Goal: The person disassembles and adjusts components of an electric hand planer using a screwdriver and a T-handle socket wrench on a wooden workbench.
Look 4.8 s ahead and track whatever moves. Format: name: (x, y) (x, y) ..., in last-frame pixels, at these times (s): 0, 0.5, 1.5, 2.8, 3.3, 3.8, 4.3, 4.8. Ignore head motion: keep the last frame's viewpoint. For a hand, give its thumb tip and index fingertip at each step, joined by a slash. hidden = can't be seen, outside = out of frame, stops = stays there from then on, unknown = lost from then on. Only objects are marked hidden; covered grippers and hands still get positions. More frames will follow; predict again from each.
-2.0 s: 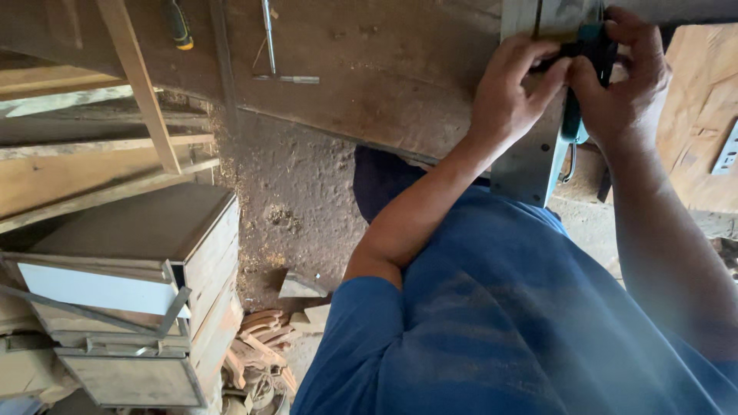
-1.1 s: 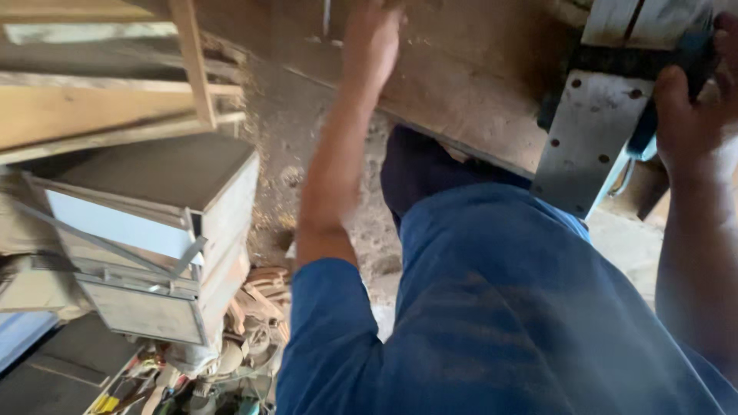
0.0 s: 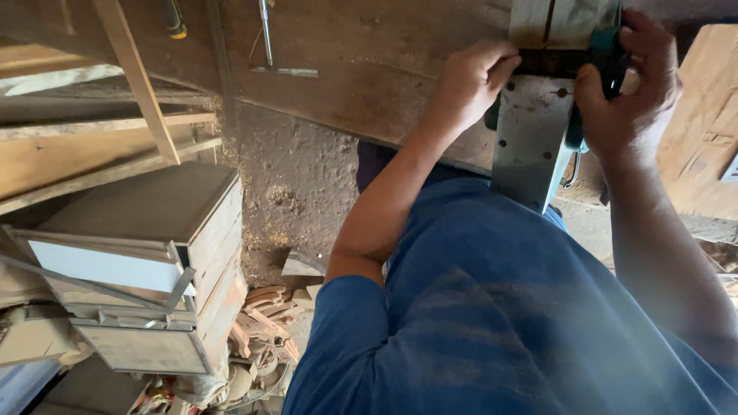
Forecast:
teal electric hand planer: (551, 86) (550, 86) (542, 85) (539, 82) stops
right hand: (598, 78)/(624, 42) (596, 77)/(626, 34) (587, 74)/(575, 58) (584, 80)/(576, 61) (583, 77)/(576, 63) (587, 82)/(585, 62) (590, 83)/(574, 64) (589, 81)/(577, 65)

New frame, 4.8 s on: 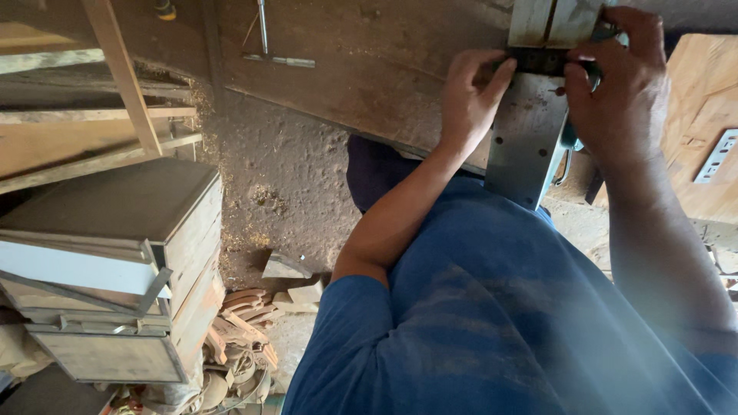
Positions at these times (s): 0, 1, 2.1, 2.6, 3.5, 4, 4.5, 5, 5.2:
teal electric hand planer: (539, 84) (541, 82) (539, 88) (548, 91) (543, 103) (543, 104) (544, 106) stops
left hand: (511, 69)/(506, 50) (510, 67)/(508, 55) (512, 70)/(509, 56) (513, 68)/(507, 57) (508, 75)/(504, 67) (507, 75)/(503, 59) (509, 70)/(506, 54) (515, 70)/(512, 52) (522, 73)/(522, 52)
right hand: (591, 82)/(580, 66) (591, 83)/(584, 67) (589, 86)/(588, 72) (617, 77)/(626, 51) (603, 79)/(618, 59) (613, 86)/(606, 76) (618, 81)/(621, 65) (615, 88)/(625, 63) (612, 88)/(625, 63)

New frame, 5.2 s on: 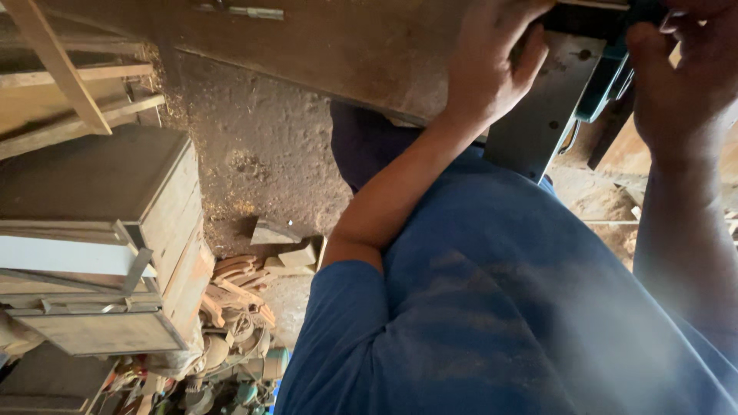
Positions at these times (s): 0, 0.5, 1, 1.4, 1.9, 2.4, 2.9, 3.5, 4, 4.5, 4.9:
teal electric hand planer: (567, 71) (568, 72) (564, 73) (562, 69) (557, 70) (555, 69) (559, 68) (589, 65) (628, 62) (636, 55) (567, 54)
left hand: (538, 34)/(542, 8) (540, 45)/(540, 0) (528, 34)/(523, 11) (521, 40)/(516, 9) (512, 45)/(513, 7) (510, 46)/(512, 7) (514, 38)/(509, 1) (596, 12)/outside (640, 12)/outside (631, 5)/outside (504, 25)/(502, 1)
right hand: (643, 52)/(665, 22) (654, 60)/(642, 38) (657, 58)/(657, 37) (653, 66)/(631, 42) (642, 85)/(621, 45) (641, 82)/(616, 33) (640, 67)/(655, 30) (659, 53)/(679, 5) (647, 40)/(691, 12) (654, 38)/(701, 5) (643, 57)/(642, 41)

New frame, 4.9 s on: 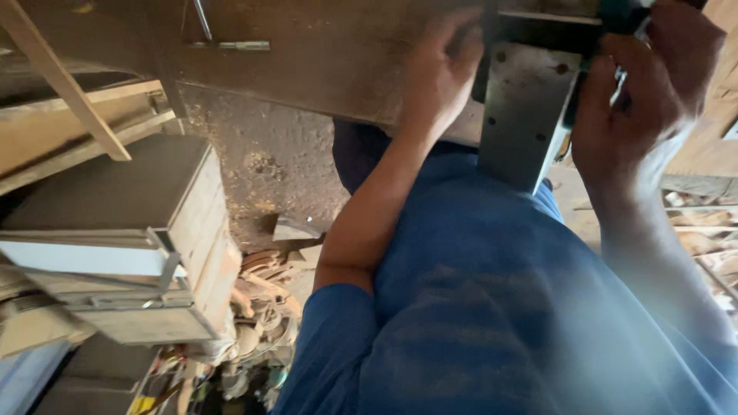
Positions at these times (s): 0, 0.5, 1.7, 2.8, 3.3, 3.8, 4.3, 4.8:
teal electric hand planer: (540, 71) (528, 62) (526, 57) (524, 64) (534, 92) (543, 92) (539, 91) (539, 85)
left hand: (479, 41)/(476, 17) (484, 37)/(488, 12) (477, 40)/(486, 22) (479, 47)/(481, 29) (499, 45)/(490, 37) (505, 48)/(497, 40) (505, 43)/(497, 38) (495, 42)/(487, 37)
right hand: (612, 77)/(608, 62) (531, 102)/(588, 37) (537, 75)/(593, 17) (564, 62)/(613, 16) (630, 68)/(632, 48) (641, 65)/(627, 41) (631, 60)/(626, 49) (642, 61)/(641, 47)

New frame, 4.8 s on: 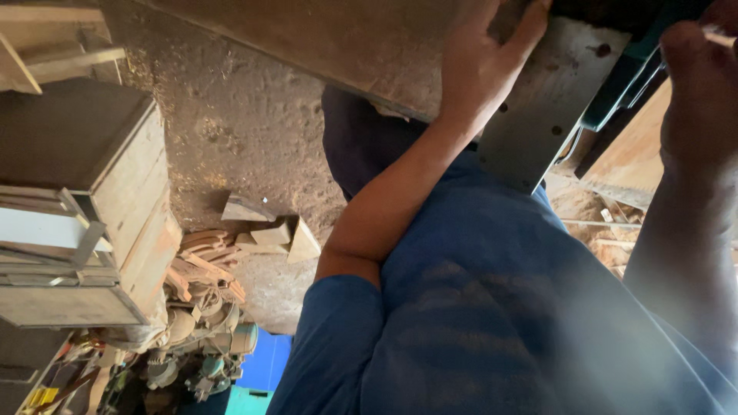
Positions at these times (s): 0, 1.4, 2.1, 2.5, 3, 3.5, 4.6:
teal electric hand planer: (571, 71) (569, 69) (568, 59) (570, 60) (562, 68) (562, 68) (600, 118)
left hand: (543, 10)/(533, 3) (523, 16)/(520, 4) (517, 6)/outside (516, 3)/outside (512, 4)/outside (514, 4)/outside (682, 19)/outside
right hand: (679, 62)/(680, 47) (673, 71)/(663, 65) (659, 44)/(656, 29) (659, 56)/(665, 41) (620, 93)/(632, 89) (624, 84)/(629, 73) (652, 42)/outside

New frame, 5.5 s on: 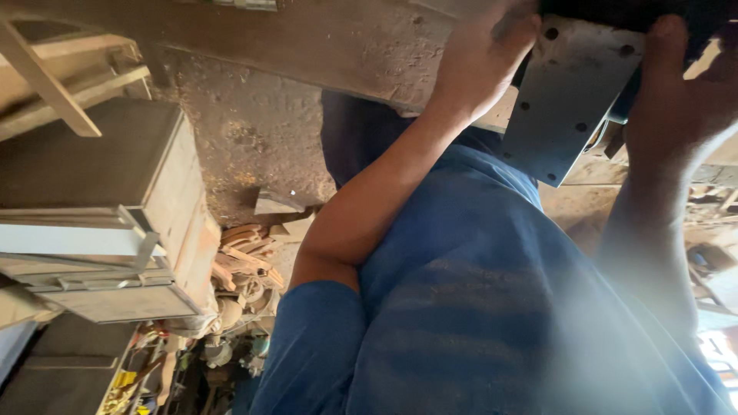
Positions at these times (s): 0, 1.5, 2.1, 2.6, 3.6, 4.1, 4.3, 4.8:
teal electric hand planer: (586, 67) (592, 51) (576, 45) (587, 53) (602, 60) (604, 65) (601, 64) (616, 62)
metal T-handle socket wrench: (225, 3) (225, 3) (225, 3) outside (516, 63) (502, 46) (507, 27) (558, 35)
left hand: (533, 24)/(535, 0) (551, 21)/(546, 3) outside (219, 23)/outside (525, 46)/(521, 31) (508, 44)/(538, 27) (505, 43)/(537, 22) (546, 49)/outside
right hand: (661, 55)/(687, 23) (670, 36)/(687, 13) (628, 47)/(628, 26) (651, 35)/(647, 21) (669, 43)/(732, 1) (675, 60)/(726, 26) (677, 56)/(720, 18) (677, 66)/(733, 28)

